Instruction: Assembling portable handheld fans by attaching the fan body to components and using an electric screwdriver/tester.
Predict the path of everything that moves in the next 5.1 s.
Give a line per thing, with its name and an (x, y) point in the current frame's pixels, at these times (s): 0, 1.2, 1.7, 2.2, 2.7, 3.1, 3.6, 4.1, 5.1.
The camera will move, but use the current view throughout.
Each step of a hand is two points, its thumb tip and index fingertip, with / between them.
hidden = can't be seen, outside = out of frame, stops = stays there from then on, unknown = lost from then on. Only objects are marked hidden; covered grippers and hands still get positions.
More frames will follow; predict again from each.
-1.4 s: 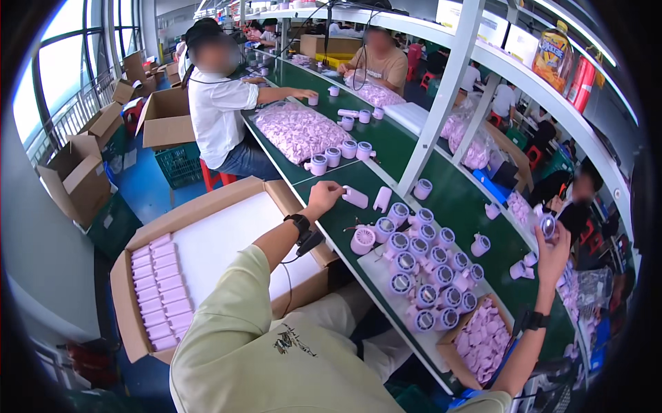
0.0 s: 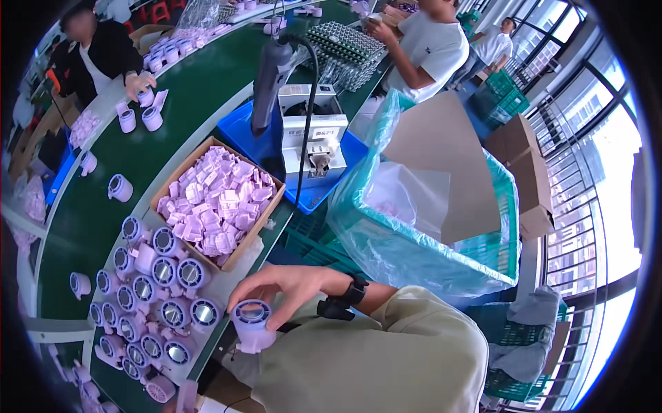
lilac round fan head: (252, 322) (168, 345) (155, 334) (155, 328) (131, 342) (143, 319) (156, 289) (148, 309) (138, 371)
pink fan handle shell: (187, 396) (212, 379) (187, 353) (191, 359) (182, 345) (193, 340) (204, 327) (199, 341) (169, 351)
small pink plastic cover: hidden hidden hidden hidden hidden (198, 204) (173, 312) (174, 324) (158, 350)
left hand: outside/(168, 412) (195, 364)/(211, 356) (203, 360)/(191, 344) (223, 368)/(191, 335) (169, 348)/(155, 321) (180, 339)/(168, 307) (196, 321)/(183, 294) (172, 328)/(173, 295) (140, 355)/(140, 326)
right hand: (271, 335)/(230, 311) (196, 347)/(148, 341) (201, 353)/(172, 347) (198, 352)/(186, 353) (204, 282)/(188, 275) (203, 209)/(194, 201) (200, 315)/(185, 314) (195, 329)/(177, 322) (189, 354)/(174, 347)

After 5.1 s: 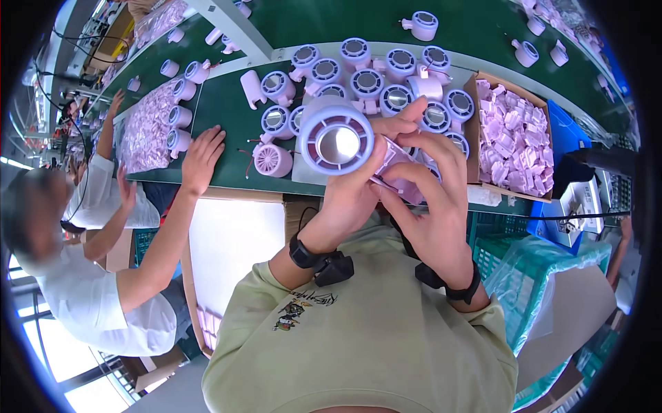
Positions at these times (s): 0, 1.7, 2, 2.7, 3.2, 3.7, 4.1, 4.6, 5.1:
lilac round fan head: (335, 137) (514, 164) (539, 158) (526, 178) (525, 168) (523, 73) outside outside outside
pink fan handle shell: (393, 170) (502, 220) (510, 214) (493, 235) (493, 232) (483, 150) (421, 18) (404, 9) (531, 6)
black electric screwdriver: (605, 161) (616, 260) (599, 285) (575, 263) (571, 263) (610, 257) (616, 213) (621, 170) (621, 170)
left hand: (372, 135)/(411, 125) (459, 192)/(467, 203) (486, 184)/(492, 197) (497, 194)/(501, 206) (499, 196)/(502, 203) (475, 109)/(475, 123) (407, 3)/(406, 4) outside/(386, 2) (522, 105)/(514, 108)
right hand: (388, 189)/(398, 173) (618, 236)/(619, 236) unknown

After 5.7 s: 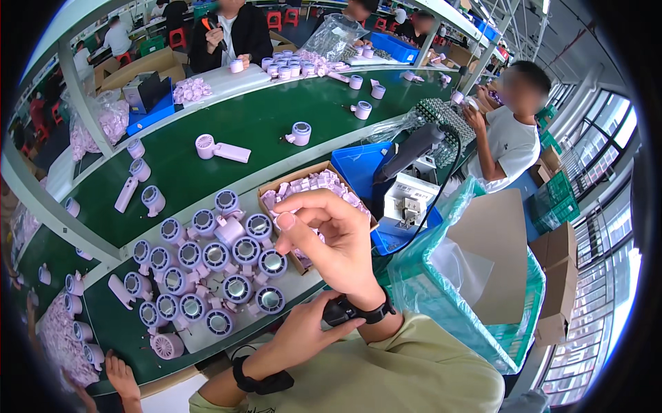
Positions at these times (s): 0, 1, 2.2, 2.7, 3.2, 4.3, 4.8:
lilac round fan head: (300, 133) (300, 133) (300, 133) (300, 133) (300, 133) (300, 133) (322, 64)
left hand: (363, 326)/(347, 297) (345, 322)/(330, 301) (334, 310)/(320, 294) (287, 322)/(284, 309) (254, 363)/(262, 347) (177, 351)/(190, 348) (153, 336)/(167, 332)
right hand: (282, 226)/(276, 210) (240, 235)/(234, 225) (212, 244)/(218, 242) (74, 77)/(76, 101) (311, 82)/(326, 82) (352, 104)/(367, 103) (330, 118)/(344, 119)

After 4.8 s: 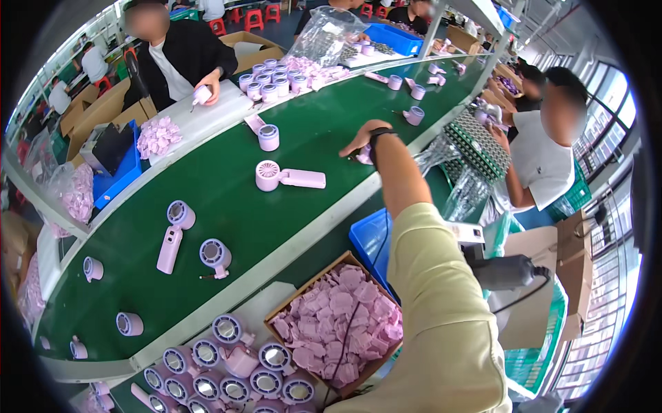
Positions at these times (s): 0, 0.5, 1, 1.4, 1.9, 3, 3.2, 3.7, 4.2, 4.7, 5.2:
lilac round fan head: (366, 154) (317, 176) outside outside outside outside outside outside outside outside outside
pink fan handle shell: (142, 395) (142, 395) (142, 395) (142, 395) (142, 395) (142, 395) (142, 395) outside outside outside outside
lilac round fan head: hidden hidden hidden hidden hidden hidden hidden hidden (396, 311) (396, 311) (322, 291)
left hand: outside outside outside outside outside outside outside/(153, 396) (156, 405)/(147, 386) outside outside outside
right hand: (344, 152)/(360, 147) (304, 159)/(309, 144) (278, 328)/(276, 275) outside/(356, 410) outside outside/(323, 398) outside/(314, 400) (385, 382)/(373, 365) (350, 392)/(337, 362) outside (337, 225)/(329, 219)

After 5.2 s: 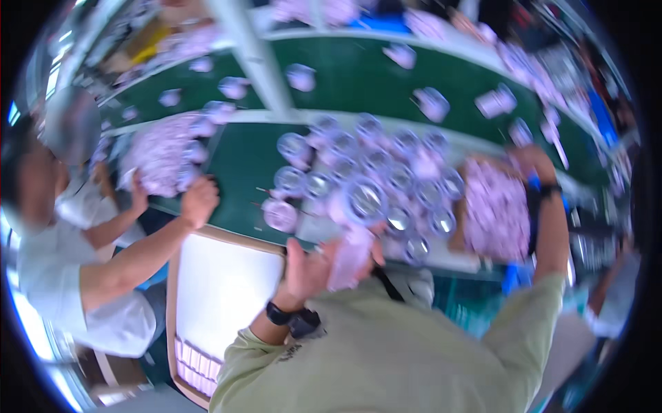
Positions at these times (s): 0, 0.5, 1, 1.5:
lilac round fan head: (359, 203) (309, 198) (316, 196) (305, 198)
pink fan handle shell: (350, 258) (325, 254) (333, 248) (326, 251)
lilac round fan head: (514, 155) (479, 140) (472, 144) (483, 139)
left hand: (299, 240)/(375, 220) (306, 238)/(341, 212) (329, 246)/(344, 211) (322, 247)/(334, 213)
right hand: (516, 163)/(513, 156) (480, 155)/(482, 136) (476, 159)/(476, 137) (482, 152)/(482, 132)

